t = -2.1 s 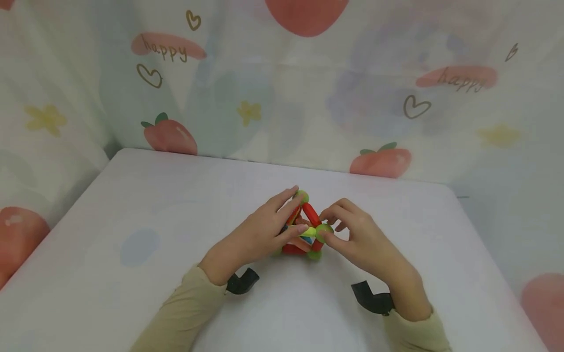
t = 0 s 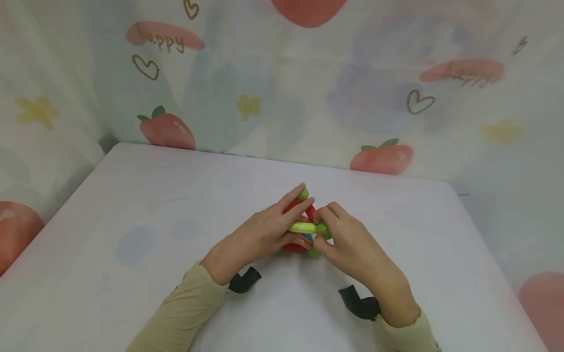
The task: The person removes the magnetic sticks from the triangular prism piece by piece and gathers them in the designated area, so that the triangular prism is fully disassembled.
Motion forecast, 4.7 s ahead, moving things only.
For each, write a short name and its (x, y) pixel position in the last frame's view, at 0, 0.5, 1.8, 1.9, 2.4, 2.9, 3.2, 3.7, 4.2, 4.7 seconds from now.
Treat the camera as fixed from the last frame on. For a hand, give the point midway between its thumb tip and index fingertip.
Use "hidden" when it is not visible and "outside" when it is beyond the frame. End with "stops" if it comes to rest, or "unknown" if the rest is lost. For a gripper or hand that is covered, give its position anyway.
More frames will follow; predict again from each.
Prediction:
green magnetic ball: (324, 231) (326, 232) (349, 212) (349, 212) (351, 207) (352, 202) (351, 205) (347, 210) stops
right hand: (328, 230) (325, 231) (349, 212) (349, 212) (351, 207) (358, 200) (356, 204) (354, 210) (353, 205) (353, 202)

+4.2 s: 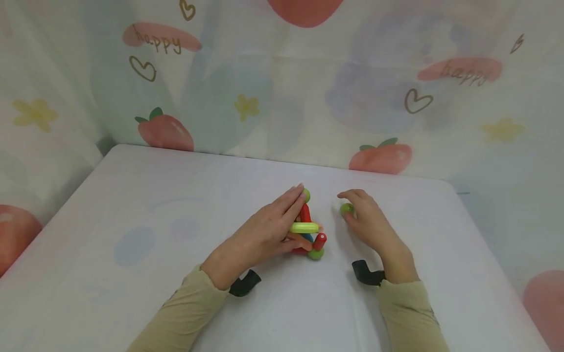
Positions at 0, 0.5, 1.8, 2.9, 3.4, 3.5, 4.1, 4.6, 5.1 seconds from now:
yellow-green magnetic stick: (304, 228) (305, 227) (303, 229) (321, 218) (348, 203) (350, 203) (350, 212) (346, 219) (345, 224)
right hand: (352, 205) (352, 202) (307, 233) (324, 223) (352, 205) (354, 205) (354, 213) (350, 221) (351, 223)

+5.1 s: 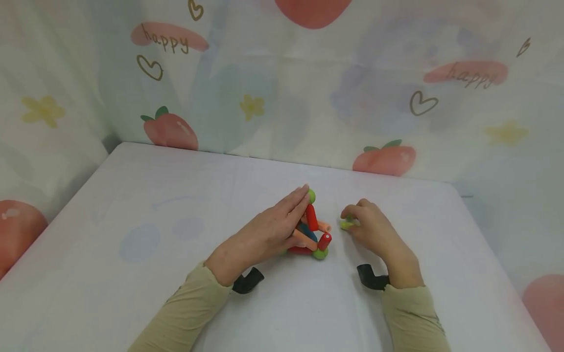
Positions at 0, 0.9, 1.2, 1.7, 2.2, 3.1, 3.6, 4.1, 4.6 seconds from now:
red magnetic stick: (312, 217) (312, 217) (310, 213) (318, 210) (325, 205) (350, 216) (359, 218) (353, 231) (352, 232)
right hand: (354, 224) (326, 217) (318, 223) (328, 211) (327, 204) (354, 218) (359, 221) (355, 233) (359, 233)

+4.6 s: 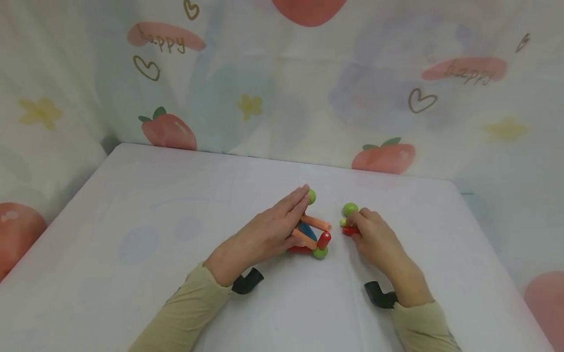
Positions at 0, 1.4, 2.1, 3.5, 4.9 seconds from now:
red magnetic stick: (323, 241) (324, 240) (328, 237) (331, 236) (351, 222)
right hand: (358, 232) (335, 243) (332, 246) (332, 242) (352, 228)

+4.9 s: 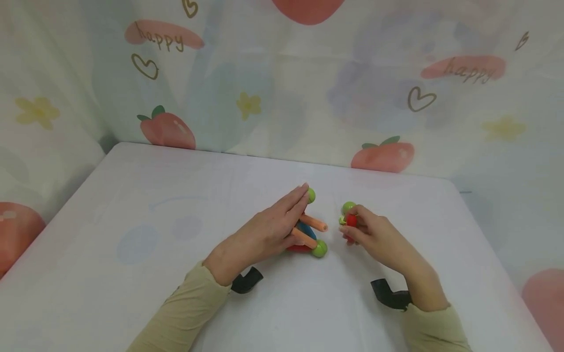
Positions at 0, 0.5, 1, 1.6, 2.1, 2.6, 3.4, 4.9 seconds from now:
red magnetic stick: (351, 221) (358, 220) (360, 227) (354, 232) stops
right hand: (351, 227) (362, 220) (361, 228) (357, 234) (358, 235) (359, 231) (358, 228) (314, 223)

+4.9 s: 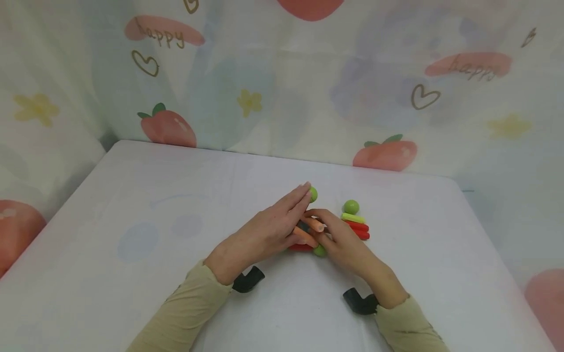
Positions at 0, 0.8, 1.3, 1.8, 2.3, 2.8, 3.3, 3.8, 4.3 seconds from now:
long peach magnetic stick: (314, 224) (322, 216) (361, 199) (383, 201) (387, 217) (386, 223) (388, 224) stops
right hand: (315, 222) (322, 220) (362, 205) (386, 200) (393, 219) (389, 224) (378, 211) (322, 236) (310, 240)

